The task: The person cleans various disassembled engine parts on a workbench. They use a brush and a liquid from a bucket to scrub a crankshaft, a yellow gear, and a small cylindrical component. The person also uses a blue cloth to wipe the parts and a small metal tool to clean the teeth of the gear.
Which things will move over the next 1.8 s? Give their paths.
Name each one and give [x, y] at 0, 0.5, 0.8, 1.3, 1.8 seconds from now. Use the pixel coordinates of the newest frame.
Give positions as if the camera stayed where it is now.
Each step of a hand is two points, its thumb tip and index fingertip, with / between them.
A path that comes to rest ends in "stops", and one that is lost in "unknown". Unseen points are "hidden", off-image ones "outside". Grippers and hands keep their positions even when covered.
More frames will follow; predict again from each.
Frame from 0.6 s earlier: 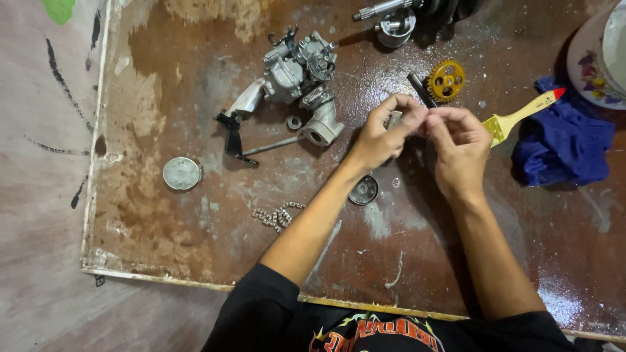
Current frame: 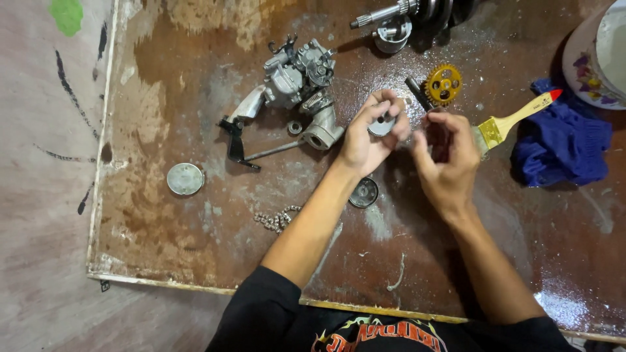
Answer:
small grey metal gear: [381, 122] [392, 127] [387, 122] [394, 98] [395, 101]
thin metal pick tool: hidden hidden [403, 125] [430, 112] [424, 118]
left hand: [385, 106]/[395, 102] [379, 90]/[431, 95] [373, 89]/[403, 104] [384, 90]/[395, 79] [378, 87]/[406, 75]
right hand: [425, 132]/[430, 120] [400, 139]/[397, 130] [420, 136]/[412, 123] [429, 127]/[424, 119] [415, 127]/[429, 117]

